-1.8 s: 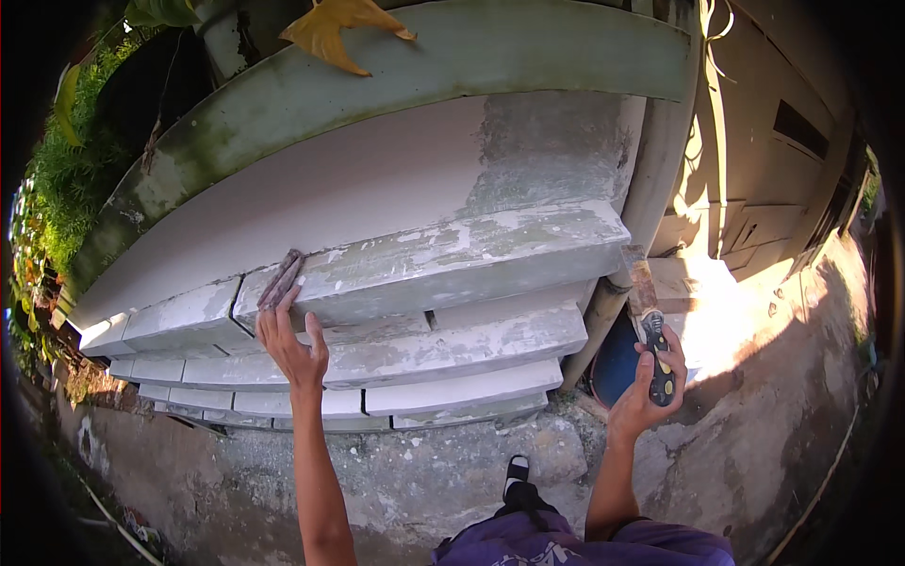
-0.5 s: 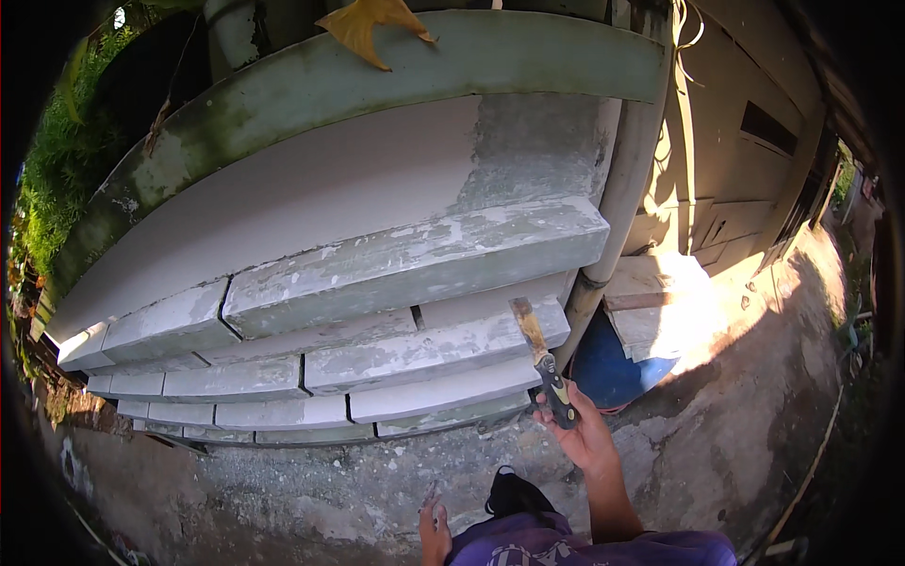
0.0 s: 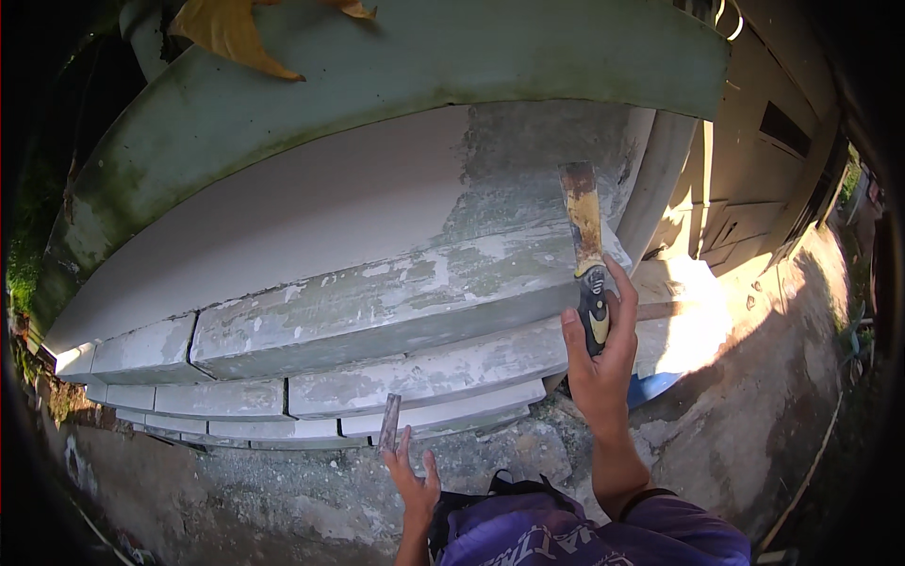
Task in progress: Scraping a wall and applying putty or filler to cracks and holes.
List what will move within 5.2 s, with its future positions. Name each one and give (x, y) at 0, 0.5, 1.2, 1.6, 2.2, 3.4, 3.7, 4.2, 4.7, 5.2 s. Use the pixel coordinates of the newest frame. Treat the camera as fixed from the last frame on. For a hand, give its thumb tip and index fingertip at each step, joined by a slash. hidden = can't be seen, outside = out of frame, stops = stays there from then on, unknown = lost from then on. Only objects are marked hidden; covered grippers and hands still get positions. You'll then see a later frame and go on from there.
rusty putty knife with black and yellow handle: (590, 265) (528, 209) (525, 201) (526, 197) (524, 170) (532, 188) (519, 184) (514, 167) (521, 184) (510, 189)
folded reddish sandpaper: (390, 423) (253, 372) (233, 300) (247, 299) (268, 301) (281, 315) (277, 316) stops
left hand: (428, 452)/(408, 430) (315, 405)/(291, 387) (293, 347)/(283, 327) (295, 339)/(287, 354) (299, 354)/(290, 342) (304, 365)/(259, 337) (300, 362)/(279, 344) stops
right hand: (569, 316)/(605, 269) (520, 250)/(536, 199) (518, 234)/(536, 193) (517, 223)/(536, 184) (513, 204)/(538, 167) (523, 216)/(547, 174) (514, 211)/(538, 166) (510, 206)/(533, 158) (508, 219)/(532, 166) (505, 220)/(529, 172)

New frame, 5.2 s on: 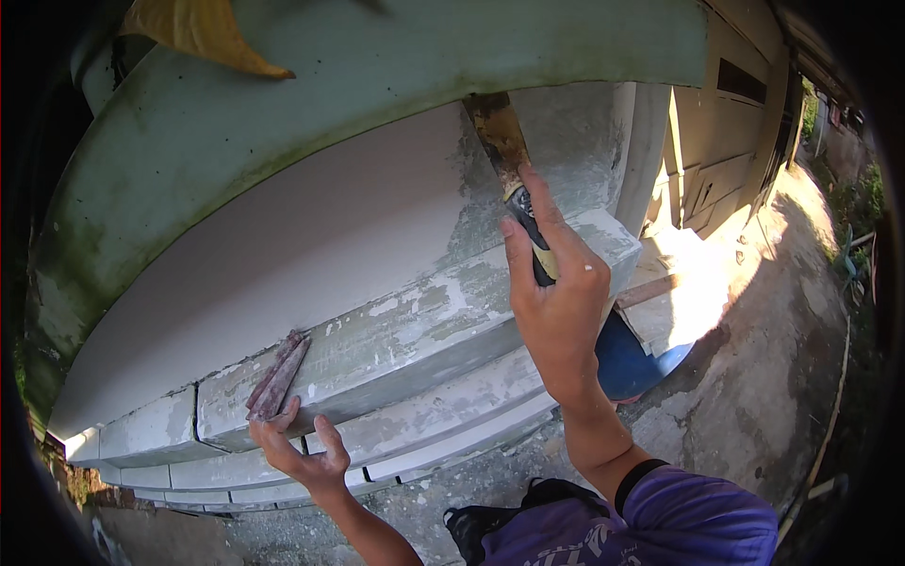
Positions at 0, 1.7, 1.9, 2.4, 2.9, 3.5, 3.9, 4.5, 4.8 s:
rusty putty knife with black and yellow handle: (515, 190) (596, 324) (580, 249) (562, 216) (568, 222) (564, 224) (563, 227) (574, 222) (552, 226)
right hand: (514, 223)/(531, 168) (598, 360)/(619, 317) (601, 280)/(609, 234) (593, 239)/(593, 193) (595, 245)/(598, 204) (595, 247)/(602, 212) (587, 249)/(597, 213) (604, 234)/(637, 199) (600, 213)/(641, 179)

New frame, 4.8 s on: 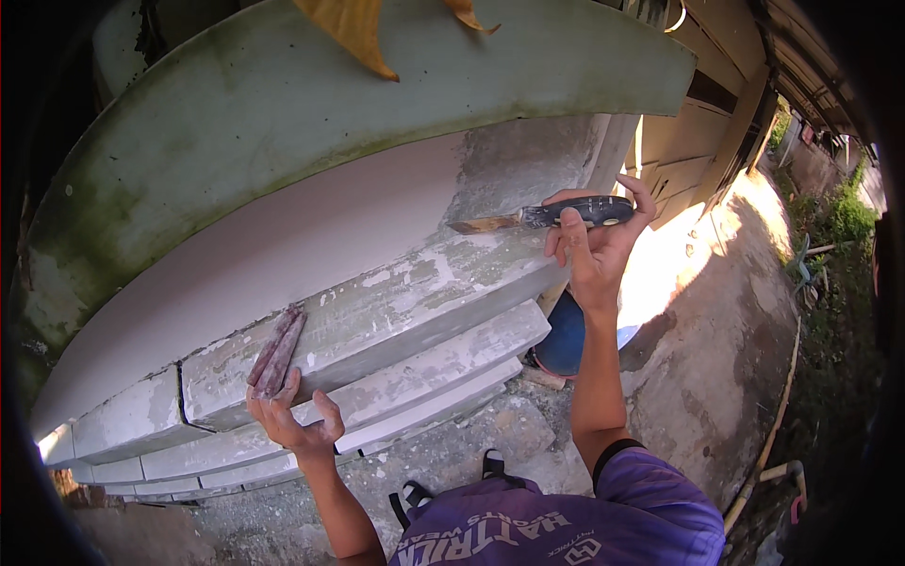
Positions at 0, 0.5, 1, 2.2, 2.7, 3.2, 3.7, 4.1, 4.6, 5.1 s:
rusty putty knife with black and yellow handle: (532, 216) (597, 173) (574, 178) (591, 188) (572, 178) (568, 158) (591, 142) (579, 136) (628, 170) (555, 189)
right hand: (574, 210)/(611, 185) (637, 176)/(663, 182) (620, 177)/(651, 182) (613, 196)/(646, 199) (622, 184)/(647, 194) (619, 166)/(649, 179) (647, 154)/(674, 172) (632, 140)/(664, 151) (661, 177)/(680, 187) (611, 191)/(643, 195)

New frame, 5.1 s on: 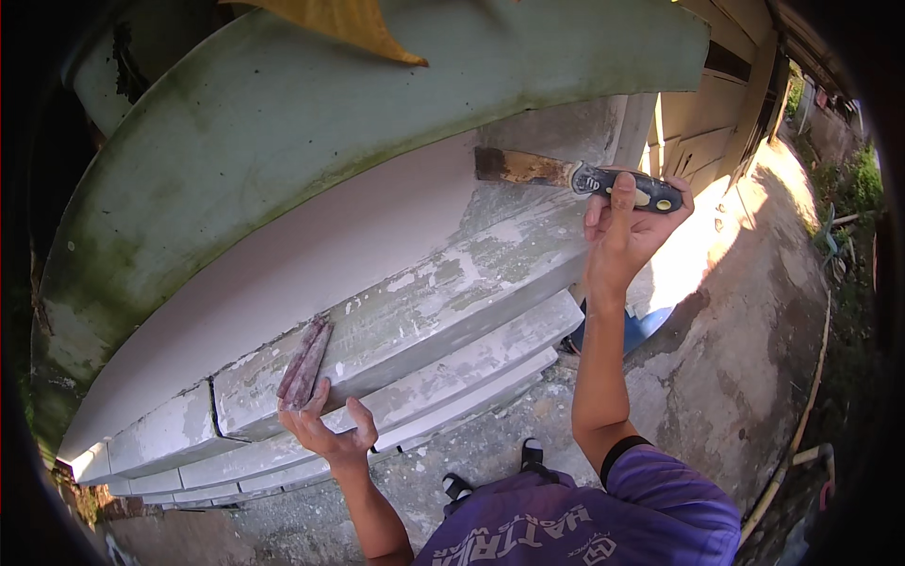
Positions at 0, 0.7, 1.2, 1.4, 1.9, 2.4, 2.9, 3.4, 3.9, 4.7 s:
rusty putty knife with black and yellow handle: (577, 177) (613, 188) (574, 196) (617, 208) (557, 288) (482, 344) (669, 273) (670, 268) (635, 264) (665, 310)
folded reddish sandpaper: (304, 365) (311, 361) (316, 353) (316, 355) (319, 353) (312, 356) (308, 361) (302, 363) (301, 365) (309, 360)
right hand: (635, 177)/(668, 178) (653, 196)/(682, 200) (624, 204)/(658, 206) (637, 219)/(671, 227) (553, 297)/(594, 315) (504, 385)/(504, 374) (661, 298)/(677, 285) (656, 289)/(670, 279) (611, 312)/(626, 292) (663, 328)/(675, 321)

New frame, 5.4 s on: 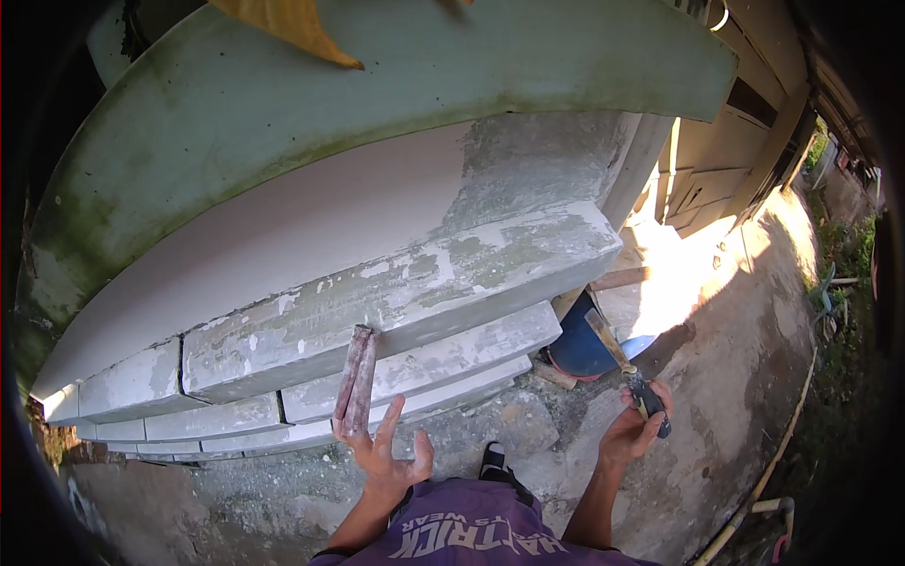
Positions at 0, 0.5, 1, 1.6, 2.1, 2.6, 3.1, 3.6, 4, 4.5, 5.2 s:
rusty putty knife with black and yellow handle: (631, 374) (571, 317) (574, 344) (626, 411) (619, 250) (579, 163) (555, 209) (550, 215) (566, 204) (559, 189) (571, 197)
folded reddish sandpaper: (356, 381) (344, 439) (371, 464) (433, 522) (276, 442) (261, 395) stops
left hand: (411, 434)/(388, 398) (409, 469)/(373, 452) (422, 493)/(376, 480) (470, 529)/(429, 513) (297, 433)/(257, 442) (243, 322)/(237, 393) (249, 325)/(230, 391) stops
right hand: (657, 414)/(657, 387) (569, 358)/(585, 342) (569, 380)/(586, 358) (623, 436)/(638, 416) (638, 278)/(639, 246) (604, 181)/(603, 153) (583, 225)/(582, 201) (571, 231)/(577, 208) (578, 222)/(587, 200) (582, 201)/(589, 179) (582, 211)/(589, 191)

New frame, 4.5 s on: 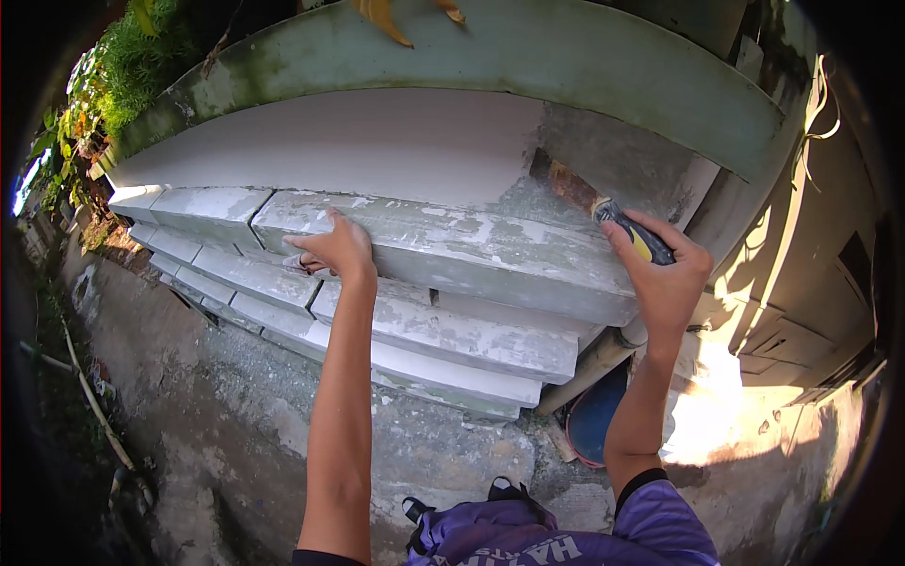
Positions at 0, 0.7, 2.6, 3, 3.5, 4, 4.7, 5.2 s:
rusty putty knife with black and yellow handle: (602, 208) (612, 222) (604, 226) (581, 213) (585, 231) (592, 221) (568, 228) (598, 244)
right hand: (617, 226)/(634, 213) (616, 237)/(634, 227) (599, 241)/(619, 234) (589, 233)/(612, 228) (593, 246)/(616, 239) (594, 239)/(615, 235) (575, 251)/(597, 243) (595, 258)/(614, 252)

